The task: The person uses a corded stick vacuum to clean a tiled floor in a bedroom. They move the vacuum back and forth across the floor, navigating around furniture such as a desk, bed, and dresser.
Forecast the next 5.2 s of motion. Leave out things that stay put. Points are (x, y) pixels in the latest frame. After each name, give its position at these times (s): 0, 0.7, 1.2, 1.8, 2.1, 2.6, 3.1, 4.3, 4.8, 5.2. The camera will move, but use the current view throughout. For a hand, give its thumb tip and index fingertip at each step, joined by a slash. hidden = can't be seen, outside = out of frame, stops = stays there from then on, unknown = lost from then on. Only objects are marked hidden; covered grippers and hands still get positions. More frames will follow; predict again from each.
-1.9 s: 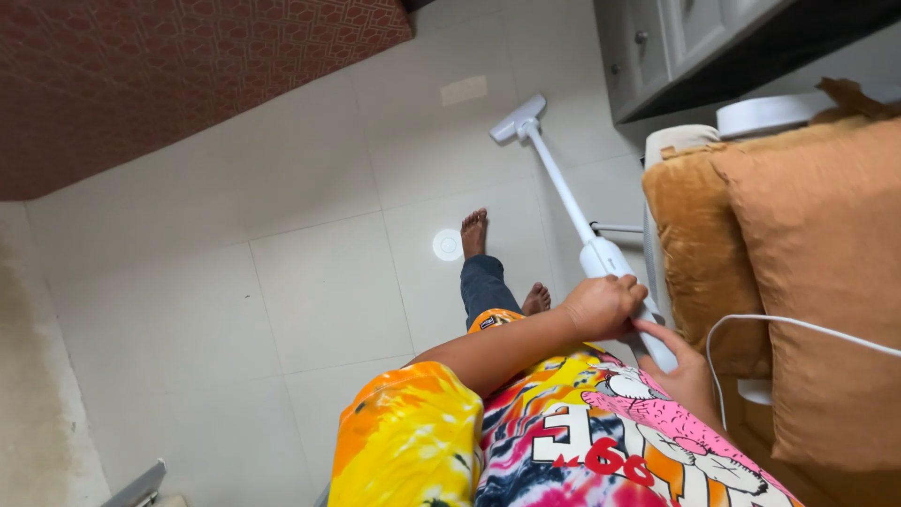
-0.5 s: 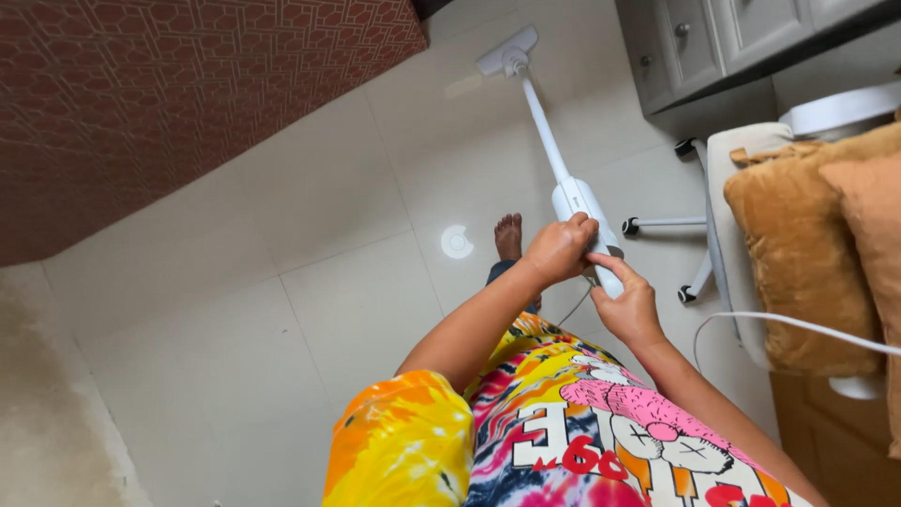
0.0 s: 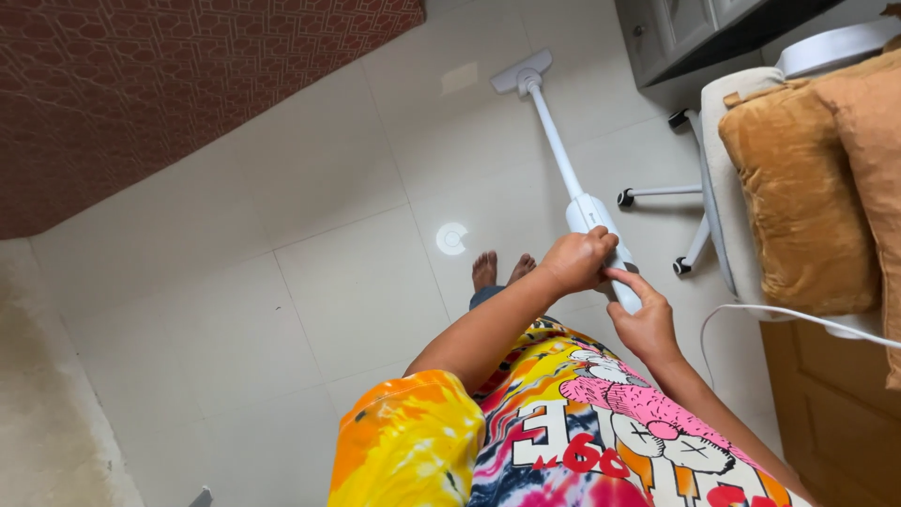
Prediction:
white corded stick vacuum: (580, 201) (546, 335) (498, 400) (454, 323) (395, 240) (415, 300) (406, 373) (311, 411) (353, 384) (451, 329)
left hand: (606, 275)/(609, 245) (585, 415)/(590, 393) (542, 498)/(553, 470) (492, 394)/(498, 378) (447, 294)/(441, 273) (481, 355)/(475, 329) (482, 409)/(460, 384) (369, 422)/(347, 417) (426, 402)/(394, 383) (516, 378)/(496, 350)
right hand: (612, 304)/(605, 269) (563, 468)/(568, 424) outside/(531, 502) (499, 441)/(494, 405) (436, 329)/(426, 299) (483, 398)/(462, 366) (508, 431)/(486, 413) (384, 438)/(358, 431) (441, 418)/(416, 412) (548, 406)/(514, 386)

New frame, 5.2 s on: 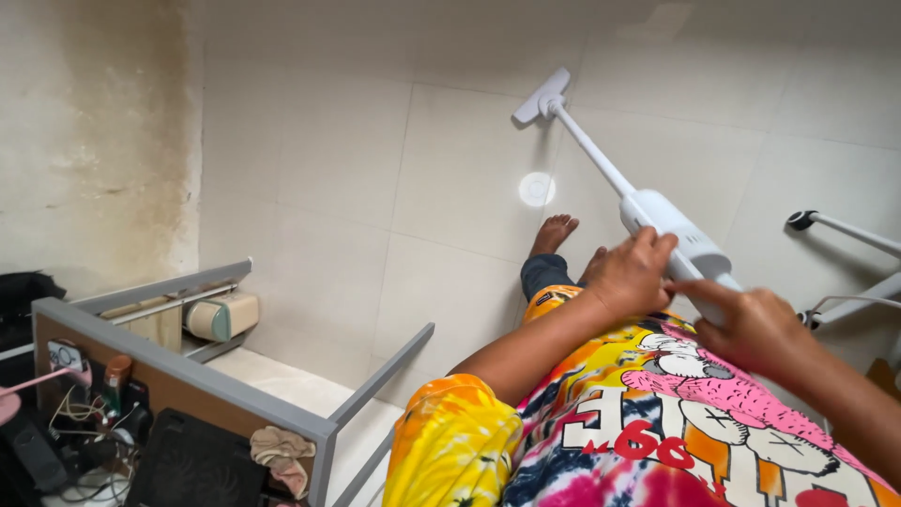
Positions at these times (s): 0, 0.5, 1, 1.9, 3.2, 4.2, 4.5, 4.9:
white corded stick vacuum: (632, 199) (643, 170) (531, 27) (647, 44) (489, 159) (433, 248) (427, 281) (456, 286)
left hand: (667, 284)/(666, 245) (664, 255)/(677, 221) (554, 102)/(562, 71) (673, 140)/(686, 106) (538, 232)/(536, 198) (498, 259)/(487, 250) (501, 284)/(476, 273) (514, 266)/(496, 258)
right hand: (701, 321)/(670, 286) (692, 286)/(674, 253) (572, 113)/(556, 84) (690, 154)/(676, 119) (557, 257)/(530, 231) (533, 284)/(501, 276) (532, 290)/(494, 293) (571, 256)/(529, 275)

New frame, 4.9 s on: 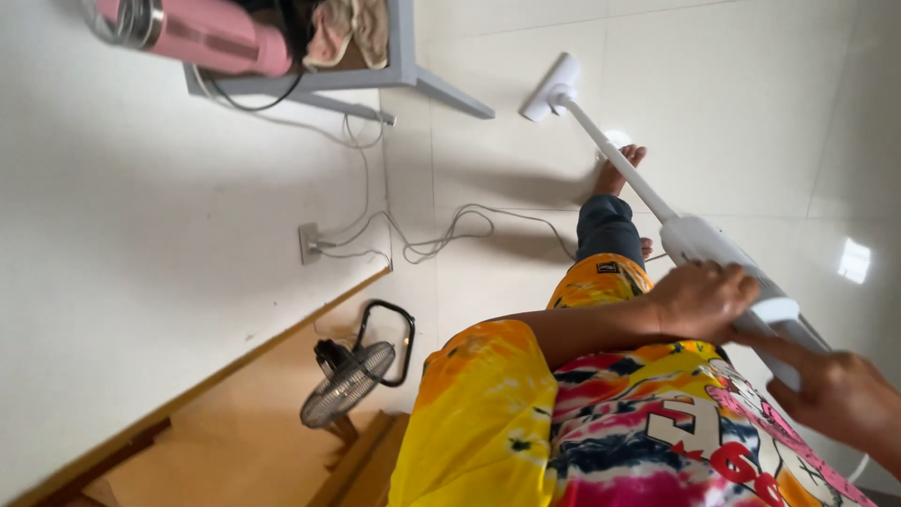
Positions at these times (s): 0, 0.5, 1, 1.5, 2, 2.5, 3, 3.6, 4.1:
white corded stick vacuum: (673, 224) (605, 126) (731, 227) (620, 249) (479, 212) (552, 294) (561, 363) (474, 411) (455, 371)
left hand: (739, 309)/(743, 283) (652, 215)/(668, 168) (857, 308)/(850, 275) (724, 310)/(710, 272) (551, 247)/(535, 217) (674, 303)/(628, 283) (639, 350)/(610, 340) (524, 387)/(495, 386) (510, 344)/(485, 340)
right hand: (772, 376)/(734, 331) (681, 247)/(654, 204) outside/(851, 325) (783, 358)/(722, 322) (579, 268)/(541, 245) (759, 320)/(684, 300) (688, 358)/(641, 363) (542, 398)/(513, 398) (526, 365)/(493, 360)

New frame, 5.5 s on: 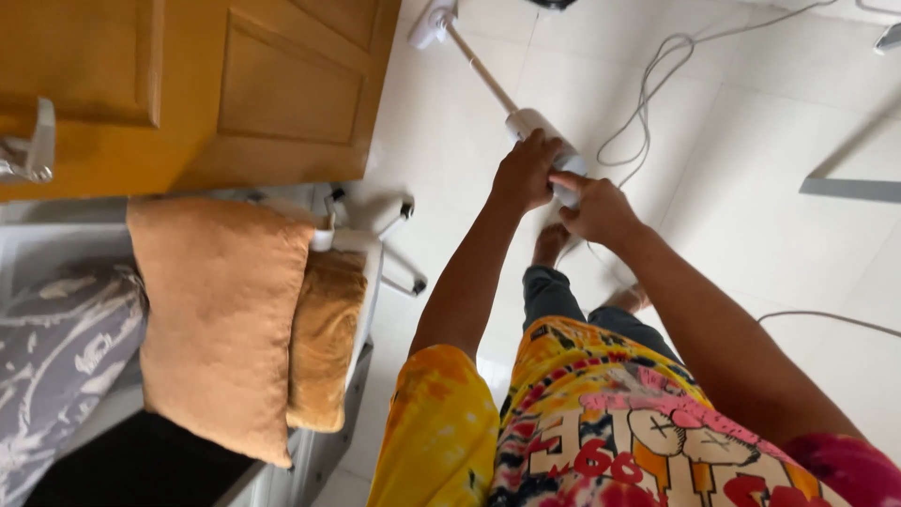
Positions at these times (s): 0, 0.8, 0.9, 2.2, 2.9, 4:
white corded stick vacuum: (517, 117) (753, 310) (730, 292) (666, 296) (533, 294) (727, 424)
left hand: (545, 191)/(561, 158) (863, 400)/(871, 370) (830, 377)/(842, 348) (789, 342)/(748, 327) (589, 308)/(577, 300) (811, 468)/(798, 460)
right hand: (564, 219)/(546, 180) outside/(868, 408) (890, 436)/(840, 389) (827, 392)/(764, 353) (624, 349)/(598, 329) outside/(820, 489)

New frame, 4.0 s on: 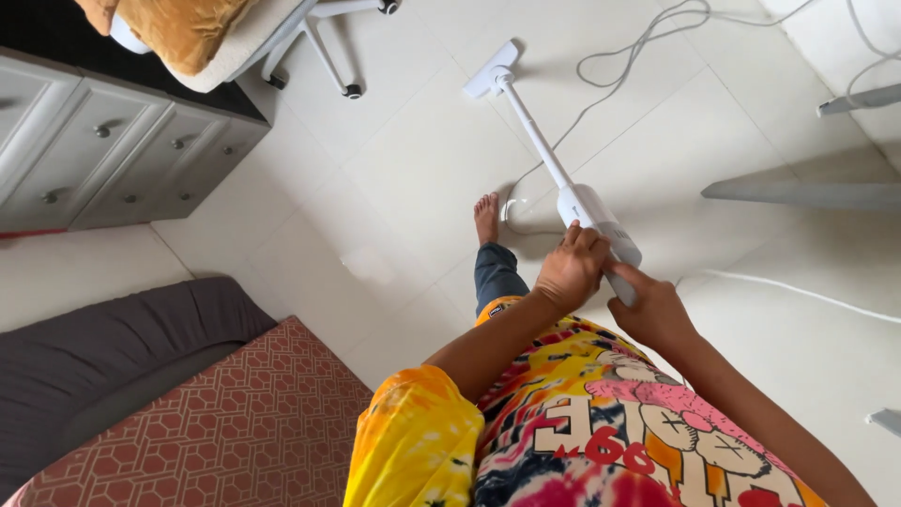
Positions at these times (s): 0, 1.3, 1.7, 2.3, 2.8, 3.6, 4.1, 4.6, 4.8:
white corded stick vacuum: (569, 192) (577, 209) (573, 239) (441, 128) (444, 121) (544, 253) (505, 323) (441, 391) (437, 411)
left hand: (608, 262)/(603, 248) (617, 300)/(619, 275) (627, 343)/(627, 310) (487, 185)/(475, 173) (487, 185)/(477, 169) (599, 321)/(582, 297) (556, 393)/(543, 360) (496, 452)/(482, 424) (494, 473)/(478, 443)
right hand: (612, 304)/(607, 267) (624, 344)/(614, 295) (624, 398)/(613, 344) (493, 221)/(476, 191) (495, 215)/(478, 190) (587, 369)/(576, 331) (528, 445)/(523, 401) outside/(465, 467) outside/(468, 487)

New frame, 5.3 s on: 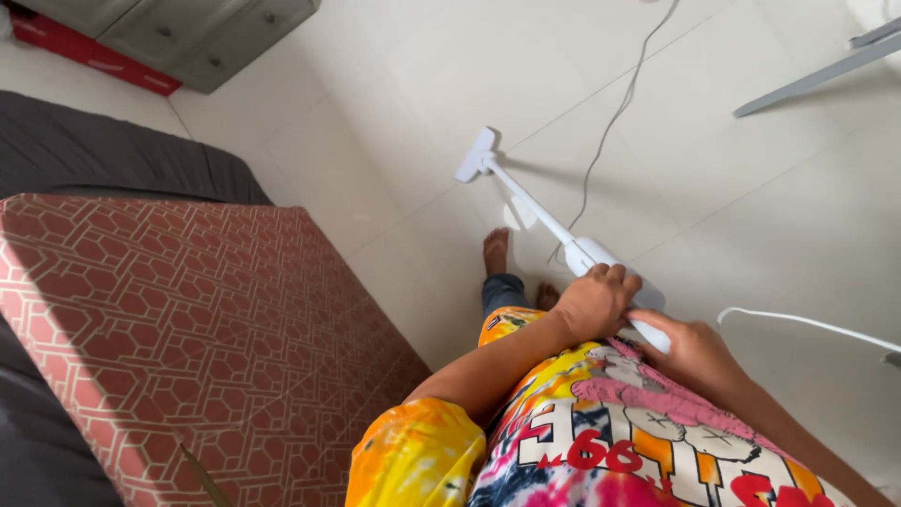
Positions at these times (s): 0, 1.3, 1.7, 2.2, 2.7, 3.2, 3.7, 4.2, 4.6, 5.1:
white corded stick vacuum: (572, 245) (374, 47) outside outside outside outside (341, 26) (395, 63) (425, 10) outside
left hand: (637, 312)/(629, 282) (432, 105)/(423, 86) (401, 25)/(394, 5) outside outside (328, 35)/(337, 3) (385, 107)/(391, 70) (435, 146)/(453, 123) (451, 96)/(474, 72) outside
right hand: (635, 346)/(622, 311) (409, 117)/(405, 92) (377, 18)/outside outside outside (307, 29)/(311, 12) (356, 94)/(358, 77) (389, 133)/(408, 109) (420, 79)/(435, 61) outside

